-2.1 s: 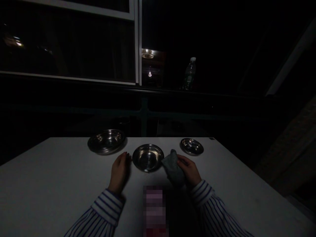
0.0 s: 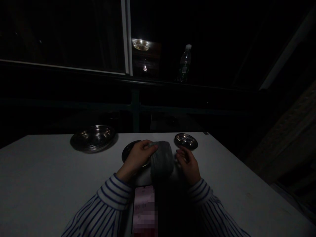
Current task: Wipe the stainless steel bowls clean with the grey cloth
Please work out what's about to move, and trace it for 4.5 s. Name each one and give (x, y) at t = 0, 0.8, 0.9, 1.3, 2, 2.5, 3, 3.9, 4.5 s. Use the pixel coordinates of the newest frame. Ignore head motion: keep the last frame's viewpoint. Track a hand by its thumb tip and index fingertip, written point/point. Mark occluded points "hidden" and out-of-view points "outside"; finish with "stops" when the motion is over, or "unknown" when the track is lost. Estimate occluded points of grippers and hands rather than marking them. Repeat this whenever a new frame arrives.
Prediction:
grey cleaning cloth: (162, 160) (169, 151) (169, 152) (171, 154) (170, 159) (161, 154) (152, 153) (173, 160) (168, 162)
left hand: (159, 146)/(158, 148) (171, 156)/(173, 148) (172, 162)/(175, 147) (172, 165)/(176, 147) (164, 150)/(171, 147) (146, 133)/(148, 136) (151, 134)/(157, 138) (171, 158)/(165, 156) (163, 153)/(166, 149)
right hand: (176, 155)/(178, 148) (174, 159)/(170, 148) (176, 157)/(170, 149) (176, 156)/(170, 151) (180, 153)/(174, 151) (188, 150)/(184, 149) (178, 161)/(182, 146) (179, 156)/(179, 154) (176, 155)/(175, 149)

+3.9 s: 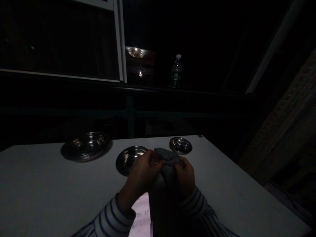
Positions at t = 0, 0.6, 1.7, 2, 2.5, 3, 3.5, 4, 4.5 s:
grey cleaning cloth: (167, 165) (163, 167) (157, 162) (157, 157) (154, 160) (164, 169) (166, 171) (158, 173) (155, 177)
left hand: (165, 162)/(160, 161) (157, 158)/(160, 154) (134, 145)/(135, 140) (132, 142)/(132, 141) (130, 142)/(131, 139) (158, 169)/(155, 158) (165, 169)/(164, 154) (157, 161)/(160, 164) (157, 162)/(158, 166)
right hand: (173, 161)/(173, 158) (169, 160)/(169, 153) (186, 153)/(185, 148) (183, 155)/(182, 152) (184, 156)/(181, 154) (180, 158)/(178, 155) (177, 158)/(176, 156) (172, 163)/(170, 153) (168, 164)/(163, 161)

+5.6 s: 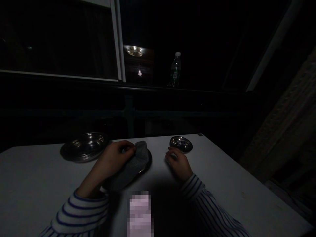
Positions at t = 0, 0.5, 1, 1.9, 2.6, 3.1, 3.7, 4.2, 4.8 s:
grey cleaning cloth: (132, 165) (133, 167) (134, 168) (150, 176) (149, 166) (154, 170) (145, 164) (149, 162) (157, 159)
left hand: (136, 148)/(135, 150) (138, 149)/(138, 151) (139, 149)/(138, 151) (156, 160)/(157, 161) (139, 148)/(138, 152) (144, 166)/(148, 160) (143, 143)/(147, 151) (147, 147)/(150, 147) (147, 151)/(148, 148)
right hand: (166, 155)/(164, 155) (167, 160)/(164, 155) (170, 157)/(169, 146) (163, 170)/(161, 149) (172, 155)/(172, 154) (175, 146)/(172, 147) (162, 165)/(157, 157) (159, 166)/(161, 149) (168, 161)/(163, 150)

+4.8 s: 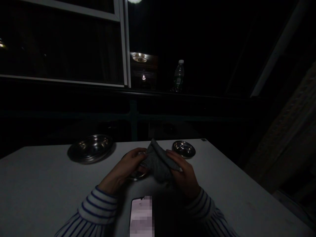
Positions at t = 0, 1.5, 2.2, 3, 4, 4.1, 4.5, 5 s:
grey cleaning cloth: (159, 163) (171, 166) (159, 150) (134, 146) (139, 146) (144, 144) stops
medium stainless steel bowl: (137, 167) (138, 161) (138, 153) (128, 147) (132, 140) (134, 140) (133, 142) (136, 139)
left hand: (150, 154)/(151, 151) (145, 174)/(148, 172) (130, 140)/(133, 144) (126, 140)/(131, 142) (126, 139)/(138, 140) (132, 143)/(140, 138) (131, 142)/(136, 134) (133, 142)/(137, 135)
right hand: (170, 166)/(165, 154) (176, 155)/(173, 152) (160, 145)/(158, 136) (132, 157)/(127, 147) (137, 152)/(134, 144) (140, 149)/(137, 141) stops

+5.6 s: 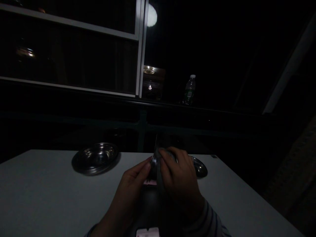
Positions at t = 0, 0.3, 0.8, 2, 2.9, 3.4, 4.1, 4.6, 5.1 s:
grey cleaning cloth: (162, 165) (161, 162) (162, 160) (148, 177) (151, 169) (157, 166) (155, 166) (157, 167) (172, 175)
medium stainless steel bowl: (155, 163) (153, 168) (155, 170) (144, 162) (145, 164) (147, 167) (146, 162) (148, 163) (160, 170)
left hand: (152, 162)/(157, 154) (152, 162)/(157, 155) (153, 163)/(159, 157) (142, 163)/(146, 157) (143, 175)/(150, 158) (148, 166)/(154, 163) (146, 159)/(150, 155) (146, 160)/(149, 155) (158, 168)/(162, 164)
right hand: (161, 163)/(157, 152) (160, 165)/(155, 155) (164, 163)/(159, 153) (141, 182)/(137, 174) (144, 177)/(140, 168) (152, 172)/(148, 161) (151, 173)/(147, 163) (154, 171)/(149, 162) (170, 158)/(165, 151)

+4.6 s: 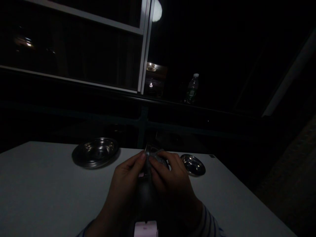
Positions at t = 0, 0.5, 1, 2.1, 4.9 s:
grey cleaning cloth: (158, 162) (173, 171) (156, 164) (170, 167) (157, 165)
medium stainless steel bowl: (149, 158) (161, 166) (149, 160) (162, 168) (151, 160)
left hand: (148, 155)/(151, 151) (159, 163)/(163, 160) (147, 154)/(152, 151) (159, 163)/(163, 161) (149, 153)/(153, 162)
right hand: (156, 166)/(150, 157) (171, 154)/(166, 148) (151, 171)/(148, 160) (171, 157)/(167, 149) (151, 173)/(146, 163)

